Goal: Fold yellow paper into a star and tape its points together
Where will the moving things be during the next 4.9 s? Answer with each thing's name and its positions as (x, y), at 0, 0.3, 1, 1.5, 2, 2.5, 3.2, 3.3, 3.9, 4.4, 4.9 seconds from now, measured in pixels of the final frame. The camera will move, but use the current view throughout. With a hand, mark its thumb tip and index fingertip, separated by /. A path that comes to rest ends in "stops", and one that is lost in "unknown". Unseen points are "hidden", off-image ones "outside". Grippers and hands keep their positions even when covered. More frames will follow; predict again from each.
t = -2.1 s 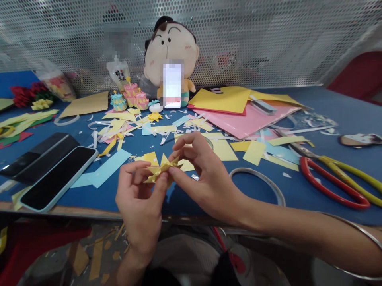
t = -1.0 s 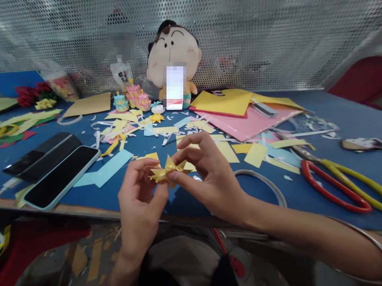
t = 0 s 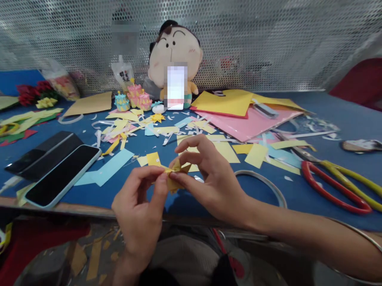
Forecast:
pale yellow paper star: (175, 175) (174, 172) (174, 174) (176, 175) (177, 175) (176, 176) (174, 172) (175, 172) (173, 182) (171, 180) (169, 179)
left hand: (164, 172)/(166, 171) (171, 172)/(166, 166) (162, 167)/(164, 169) (169, 170)/(155, 162) (168, 171)/(154, 167) (167, 170)/(154, 170) (163, 168)/(149, 165) (164, 170)/(150, 167) (168, 172)/(154, 162) (163, 169)/(148, 165) (178, 175)/(164, 161)
right hand: (173, 172)/(179, 156) (177, 173)/(183, 155) (172, 171)/(179, 152) (173, 171)/(179, 152) (173, 171)/(178, 152) (172, 171)/(178, 152) (170, 174)/(175, 151) (170, 171)/(176, 148) (166, 181)/(169, 153) (164, 179)/(170, 152) (171, 171)/(174, 148)

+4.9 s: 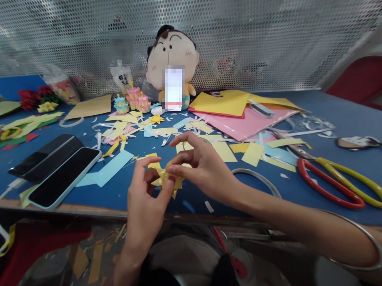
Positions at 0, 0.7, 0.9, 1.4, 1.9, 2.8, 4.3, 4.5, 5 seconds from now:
pale yellow paper star: (167, 178) (163, 173) (162, 174) (157, 172) (154, 171) (153, 174) (160, 183) (161, 199) (166, 202)
left hand: (176, 175)/(162, 161) (170, 173)/(153, 160) (170, 172)/(153, 160) (164, 170)/(144, 160) (160, 168)/(140, 160) (166, 174)/(145, 159) (158, 180)/(151, 178) (151, 199)/(158, 199) (152, 198)/(162, 206)
right hand: (168, 170)/(172, 148) (167, 164)/(172, 148) (166, 168)/(173, 148) (166, 171)/(170, 151) (164, 172)/(170, 153) (165, 180)/(168, 158) (168, 175)/(169, 183) (176, 202)/(169, 211) (172, 195)/(168, 210)

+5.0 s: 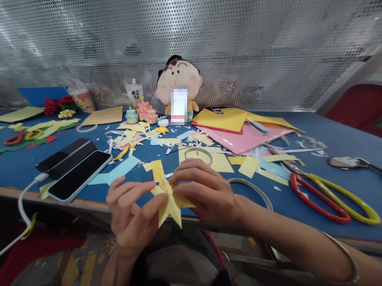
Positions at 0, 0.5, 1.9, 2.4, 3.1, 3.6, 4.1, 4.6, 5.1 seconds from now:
pale yellow paper star: (170, 199) (162, 179) (163, 148) stops
long pale yellow paper strip: (279, 157) (279, 157) (279, 157) (279, 157) (279, 157) (279, 157) (279, 157) (273, 152) (204, 127)
short pale yellow paper piece: (249, 167) (249, 167) (249, 167) (249, 167) (249, 167) (249, 164) (207, 151) stops
left hand: (160, 193)/(168, 199) (164, 175)/(163, 175) unknown
right hand: (177, 190)/(173, 200) (173, 177)/(168, 175) (203, 138)/(197, 140) (194, 142)/(192, 136) (240, 146)/(229, 146) (254, 164)/(248, 162) (269, 135)/(252, 133) (258, 150)/(254, 147) (204, 124)/(199, 130)

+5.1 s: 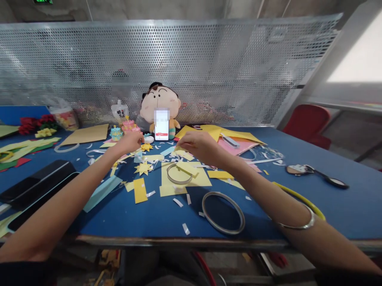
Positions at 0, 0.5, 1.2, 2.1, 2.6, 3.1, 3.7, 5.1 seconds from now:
golden yellow paper star: (147, 147) (147, 146) (171, 142) (174, 154) (174, 154) (174, 155) (172, 156) (169, 163)
long pale yellow paper strip: (181, 148) (183, 149) (174, 189) stops
left hand: (146, 145)/(146, 140) (150, 147)/(149, 143) (170, 148)/(169, 136) (180, 161)/(174, 152) (180, 162)/(173, 155) (175, 149)/(174, 149) (170, 151)/(176, 147) (181, 175)/(173, 162)
right hand: (182, 144)/(178, 150) (188, 152)/(177, 147) (176, 146)/(175, 150) (173, 161)/(176, 161) (176, 158)/(177, 159) (180, 152)/(181, 147) (182, 153)/(175, 152) (175, 161)/(174, 165)

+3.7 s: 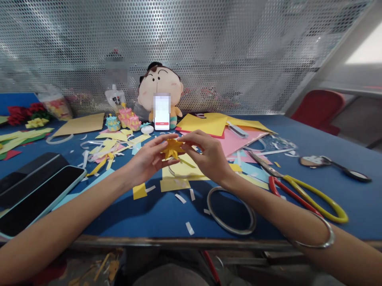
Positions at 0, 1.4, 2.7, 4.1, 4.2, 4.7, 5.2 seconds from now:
golden yellow paper star: (173, 149) (169, 156) (170, 160) (179, 166) (179, 166) (164, 185) (156, 189)
long pale yellow paper strip: (175, 184) (175, 184) (175, 184) (175, 184) (175, 184) (188, 172) (177, 181)
left hand: (170, 142)/(177, 137) (183, 170)/(174, 155) (184, 171)/(179, 155) (183, 177)/(184, 144) (183, 174)/(183, 145) (176, 191)/(177, 167) (156, 175)/(169, 174)
right hand: (184, 145)/(176, 143) (176, 154)/(175, 159) (175, 160)/(171, 166) (167, 165)/(172, 169) (171, 158)/(175, 164) (194, 175)/(193, 172) (173, 168)/(172, 170)

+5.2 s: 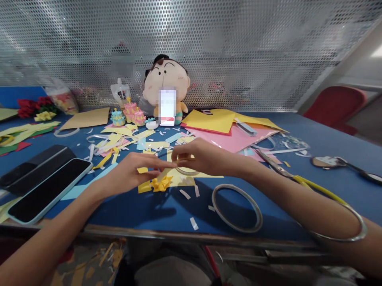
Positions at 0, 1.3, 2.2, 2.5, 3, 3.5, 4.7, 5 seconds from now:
long pale yellow paper strip: (182, 176) (173, 181) (175, 179) (175, 179) (173, 180) (161, 169) (177, 151) (172, 156)
left hand: (161, 170)/(174, 168) (154, 173)/(155, 182) (153, 178)/(156, 183) (157, 178)/(154, 184) (157, 180)/(155, 186) (156, 171)/(153, 178) (163, 167)/(166, 168) (168, 171)/(166, 167)
right hand: (178, 163)/(177, 165) (166, 172)/(167, 179) (172, 171)/(169, 177) (169, 172)/(167, 178) (167, 174)/(168, 181) (165, 172)/(166, 180) (256, 173)/(251, 170) (255, 172)/(245, 170)

